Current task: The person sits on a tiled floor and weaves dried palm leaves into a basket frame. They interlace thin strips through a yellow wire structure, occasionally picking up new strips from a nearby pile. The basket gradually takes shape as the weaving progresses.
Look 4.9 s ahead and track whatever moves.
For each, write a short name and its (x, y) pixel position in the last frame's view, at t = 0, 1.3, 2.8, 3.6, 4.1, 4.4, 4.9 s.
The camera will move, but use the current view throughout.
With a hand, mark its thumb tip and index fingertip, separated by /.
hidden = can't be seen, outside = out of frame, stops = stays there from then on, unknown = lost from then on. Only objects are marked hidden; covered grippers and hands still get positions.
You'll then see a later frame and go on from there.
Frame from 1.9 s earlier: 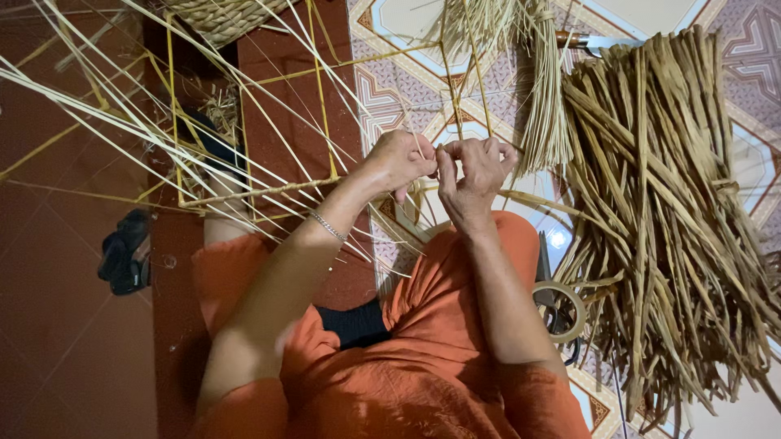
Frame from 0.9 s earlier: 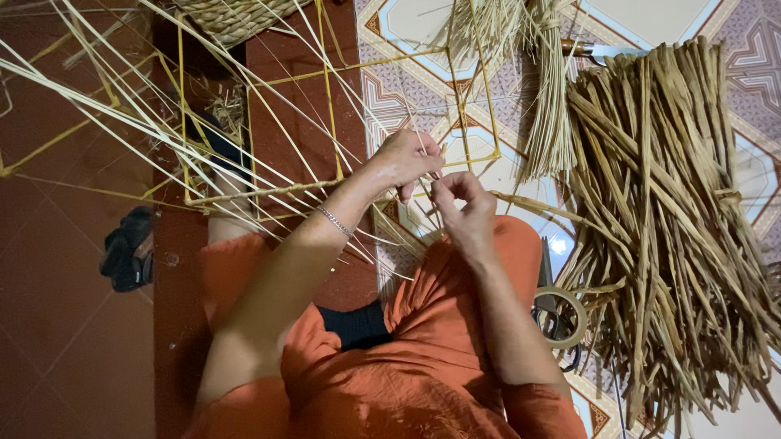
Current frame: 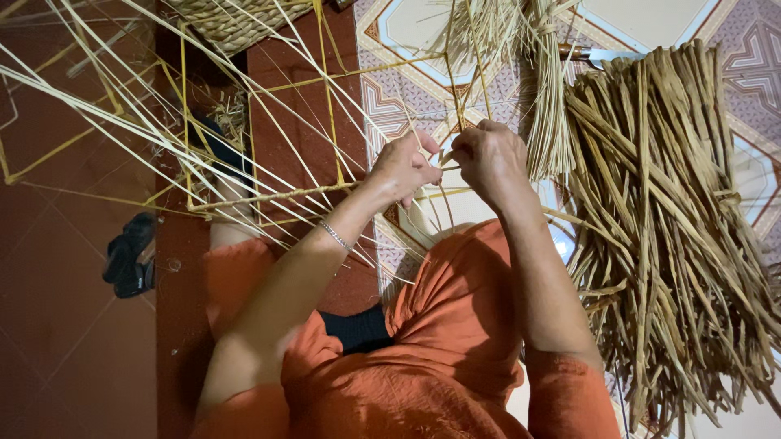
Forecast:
short brown leaf binding strip: (447, 157) (438, 179) (453, 174) (443, 178) (449, 175) (444, 179) hidden
left hand: (436, 172)/(432, 153) (435, 182)/(434, 162) (438, 176)/(444, 168) (383, 188)/(389, 180) (431, 170)/(441, 162) (426, 178)/(437, 169) (401, 177)/(410, 176)
right hand: (458, 153)/(458, 145) (443, 190)/(444, 178) (463, 177)/(471, 173) (443, 180)/(449, 182) (452, 183)/(453, 184) (448, 186)/(449, 188) (551, 172)/(555, 166)

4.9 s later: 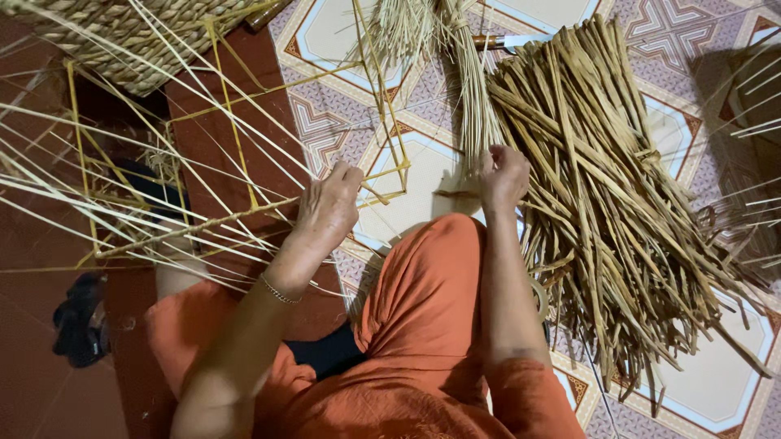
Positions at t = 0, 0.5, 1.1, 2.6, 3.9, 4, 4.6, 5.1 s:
yellow wire basket frame with pale ribs: (177, 144) (174, 144) (169, 147) (150, 150) (161, 155) (159, 154) (157, 149) (153, 150)
thin pale reed strip: hidden (486, 129) (399, 190) (369, 200) (355, 175) (358, 176) (364, 182) (361, 176)
left hand: (342, 186)/(352, 184) (346, 182)/(354, 182) (362, 178)/(364, 179) (157, 182)/(136, 159) (340, 156)/(346, 153) (342, 162)/(348, 160) (353, 168)/(355, 169) (365, 185)/(357, 169)
right hand: (492, 154)/(495, 148) (489, 149)/(490, 153) (390, 214)/(390, 210) (378, 194)/(377, 190) (379, 201)/(382, 201) (379, 201)/(382, 202) (385, 200)/(386, 200) (377, 170)/(381, 167)

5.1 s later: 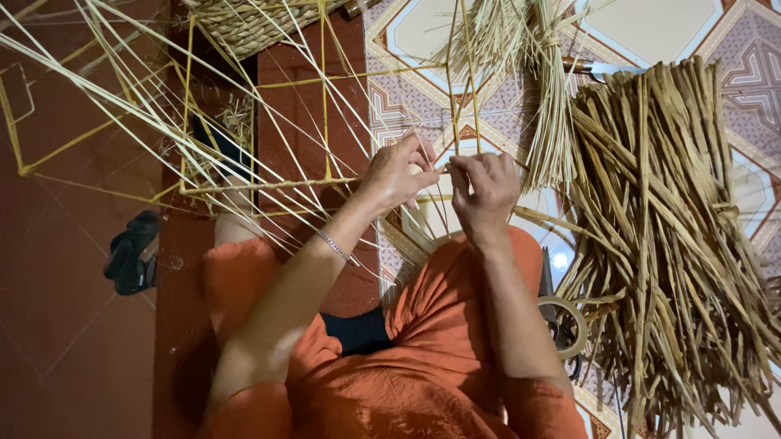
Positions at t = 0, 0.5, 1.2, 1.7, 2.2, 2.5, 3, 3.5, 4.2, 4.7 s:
yellow wire basket frame with pale ribs: (254, 104) (250, 103) (254, 105) (255, 104) (253, 108) (251, 109) (252, 107) (255, 107) (299, 119) (321, 119)
thin pale reed strip: (431, 167) (431, 173) (434, 177) (430, 167) (431, 171) (429, 172) (432, 171) (432, 172) (420, 176) (421, 185)
short brown leaf binding strip: (443, 169) (442, 185) (425, 190) (425, 184) (432, 187) (432, 195) (438, 178) (434, 174) (433, 176) hidden
left hand: (432, 177)/(428, 160) (430, 168)/(439, 166) (424, 172)/(428, 173) (431, 171)/(435, 169) (429, 174)/(432, 172) (434, 176)/(445, 165) (431, 187)/(440, 162) (431, 178)/(434, 164) (429, 178)/(431, 176) (429, 179)/(431, 181)
right hand: (451, 164)/(458, 161) (449, 186)/(452, 180) (426, 193)/(438, 187) (431, 189)/(434, 191) (438, 189)/(441, 192) (446, 196)/(442, 186) (442, 180)/(450, 179) (448, 163)/(456, 169) (452, 179)/(469, 161) (623, 248)/(624, 251)

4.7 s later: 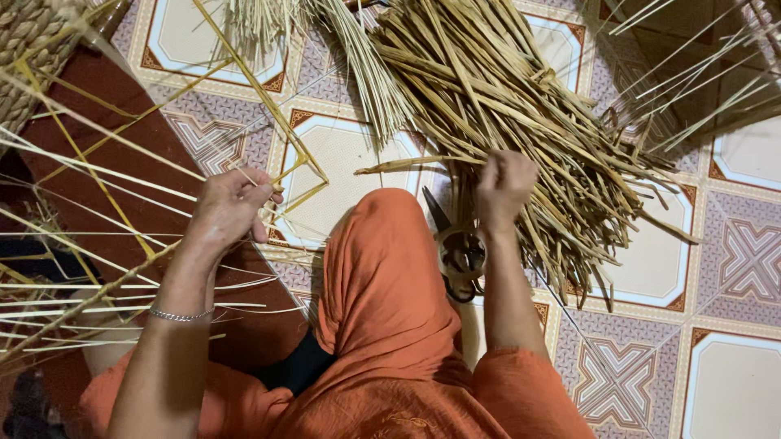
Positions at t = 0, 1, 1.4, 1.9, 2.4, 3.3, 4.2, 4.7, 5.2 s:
yellow wire basket frame with pale ribs: (98, 195) (105, 195) (101, 197) (87, 199) (24, 211) (5, 218) (4, 215) stops
thin pale reed strip: (266, 198) (271, 196) (272, 198) (268, 188) (245, 178) (254, 175) (250, 171) (249, 171) hidden
long brown dried leaf strip: hidden (524, 174) (525, 175) (536, 209) (491, 210) (362, 262) (341, 263) (294, 224) (262, 108)
left hand: (270, 188)/(275, 189) (274, 188)/(276, 187) (277, 189)/(277, 187) (276, 188)/(278, 189) (269, 174)/(278, 183) (266, 175)/(271, 177) (266, 177)/(264, 172) (265, 175)/(262, 168) (267, 179)/(270, 171)
right hand: (488, 152)/(490, 154) (518, 171)/(516, 174) (515, 169)/(519, 169) (532, 184)/(536, 170) (521, 225)/(518, 225) (313, 237)/(307, 239) (281, 219)/(277, 221) (299, 237)/(292, 225) (252, 84)/(276, 86)

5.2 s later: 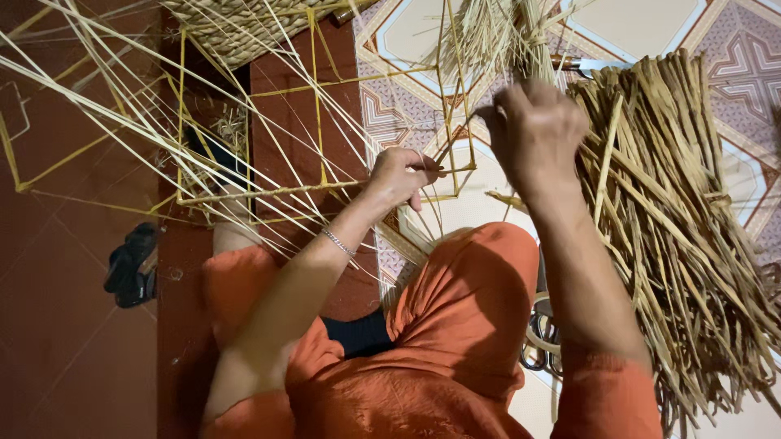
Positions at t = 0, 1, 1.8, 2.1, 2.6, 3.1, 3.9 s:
long brown dried leaf strip: (470, 122) (401, 151) (468, 178) (485, 81) (439, 139) (440, 142) (456, 202)
right hand: (484, 102)/(500, 111) (454, 182)/(454, 175) (470, 177)/(485, 181) (451, 112)/(454, 113) (439, 123)/(441, 120) (439, 197)/(443, 162) (464, 221)/(463, 220)

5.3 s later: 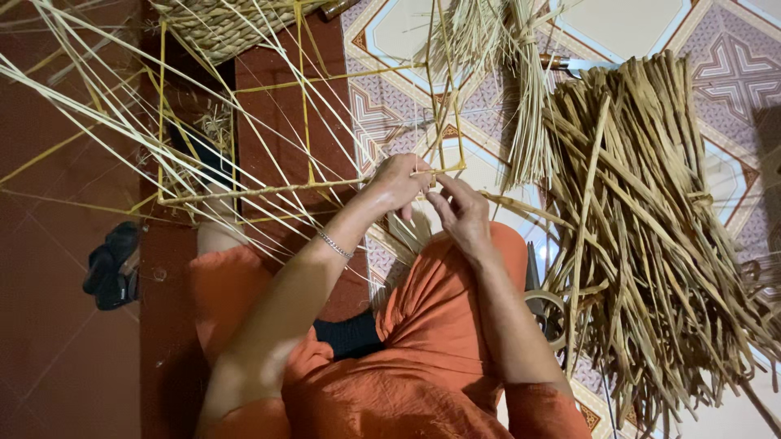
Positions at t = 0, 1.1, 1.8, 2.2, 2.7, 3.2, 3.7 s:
yellow wire basket frame with pale ribs: (236, 110) (225, 124) (235, 119) (238, 111) (248, 112) (244, 107) (241, 108)
long brown dried leaf strip: (427, 193) (406, 196) (427, 202) (439, 205) stops
thin pale reed strip: hidden hidden hidden hidden hidden (527, 153) (490, 223)
left hand: (428, 177)/(426, 176) (337, 244)/(348, 224) (376, 220)/(390, 201) (417, 170)/(428, 161) (422, 170)/(429, 167) (418, 173)/(427, 165) (423, 168)/(429, 163)
right hand: (425, 197)/(433, 174) (431, 188)/(436, 188) (445, 196)/(451, 197) (452, 196)/(458, 207) (524, 179)/(521, 181) (531, 176)/(533, 176) (480, 246)/(478, 238)

